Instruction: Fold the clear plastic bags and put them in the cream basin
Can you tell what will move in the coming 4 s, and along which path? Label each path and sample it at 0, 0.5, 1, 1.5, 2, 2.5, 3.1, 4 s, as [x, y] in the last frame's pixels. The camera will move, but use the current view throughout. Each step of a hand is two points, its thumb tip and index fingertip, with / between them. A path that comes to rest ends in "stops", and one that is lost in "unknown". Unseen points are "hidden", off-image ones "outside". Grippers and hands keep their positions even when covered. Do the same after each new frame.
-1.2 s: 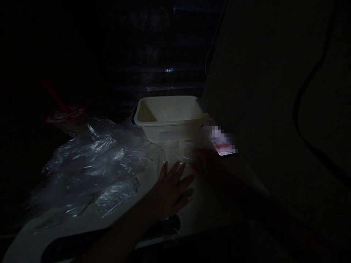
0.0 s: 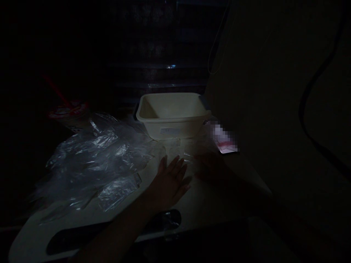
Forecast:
left hand: [190, 187]/[190, 170] [189, 186]/[190, 171] [188, 183]/[187, 163] [192, 193]/[195, 174] [192, 195]/[195, 175] [177, 182]/[186, 165] [168, 228]/[181, 210] [163, 206]/[175, 195]
right hand: [196, 174]/[195, 158] [201, 172]/[196, 162] [200, 177]/[195, 164] [201, 171]/[196, 167] [197, 166]/[192, 155] [205, 177]/[192, 168] [213, 215]/[203, 199] [208, 195]/[194, 188]

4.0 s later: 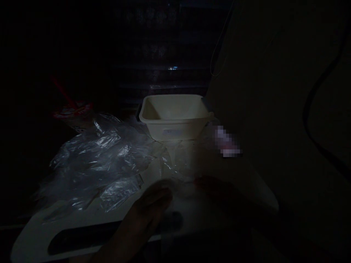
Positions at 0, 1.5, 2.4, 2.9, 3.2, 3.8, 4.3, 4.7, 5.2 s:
left hand: [165, 208]/[177, 197] [165, 191]/[157, 175] [160, 199]/[162, 183] [159, 195]/[166, 191] [166, 196]/[170, 175] [169, 193]/[169, 170] [169, 201]/[166, 173] [172, 192]/[174, 172] [179, 197]/[171, 172]
right hand: [210, 198]/[196, 190] [200, 180]/[197, 169] [199, 179]/[196, 166] [200, 180]/[196, 172] [198, 179]/[195, 172] [202, 186]/[195, 172] [202, 199]/[193, 178] [190, 198]/[184, 177] [195, 196]/[191, 174]

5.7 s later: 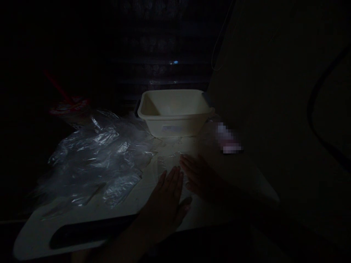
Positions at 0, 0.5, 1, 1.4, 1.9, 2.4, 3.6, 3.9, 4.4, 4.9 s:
left hand: [190, 205]/[187, 176] [191, 209]/[188, 178] [184, 184]/[183, 163] [180, 185]/[171, 160] [183, 191]/[170, 160] [179, 186]/[174, 159] [182, 198]/[190, 186] [183, 195]/[190, 188] [185, 198]/[192, 192] [188, 196]/[192, 195]
right hand: [186, 184]/[179, 165] [190, 172]/[186, 157] [187, 178]/[182, 161] [187, 177]/[182, 161] [186, 173]/[182, 158] [190, 170]/[185, 156] [194, 163]/[187, 152] stops

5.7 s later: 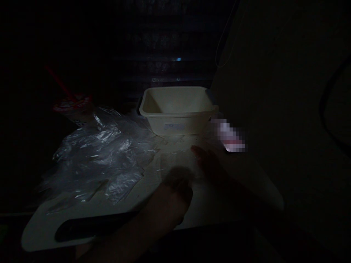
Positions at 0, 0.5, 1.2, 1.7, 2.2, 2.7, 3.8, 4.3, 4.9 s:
clear plastic bag: [183, 168] [182, 158] [177, 167] [178, 168] [179, 164] [180, 168] [182, 165] [181, 164] [178, 166]
left hand: [188, 195]/[193, 195] [166, 146]/[166, 146] [170, 158]/[171, 159] [168, 160]/[169, 158] [165, 161]/[166, 160] [162, 163]/[166, 164] [170, 166]/[173, 152] [170, 170]/[169, 153] [168, 171]/[168, 154]
right hand: [197, 159]/[191, 150] [201, 141]/[187, 145] [191, 157]/[186, 157] [194, 155]/[192, 160] [196, 156]/[191, 154] unknown

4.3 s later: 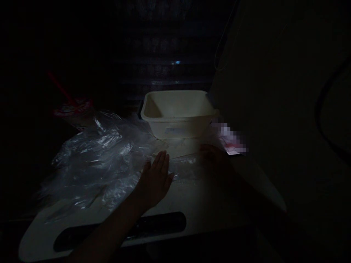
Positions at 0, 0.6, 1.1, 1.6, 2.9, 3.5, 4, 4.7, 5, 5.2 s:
right hand: [203, 158]/[199, 147] [172, 185]/[172, 161] [188, 176]/[183, 159] [173, 181]/[174, 160] [192, 174]/[193, 157] [188, 173]/[188, 156] [175, 187]/[173, 163] [173, 189]/[173, 163] unknown

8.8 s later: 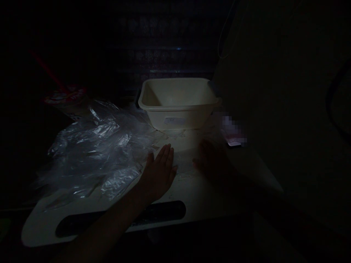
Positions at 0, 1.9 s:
right hand: [195, 161]/[199, 147] [190, 158]/[194, 158]

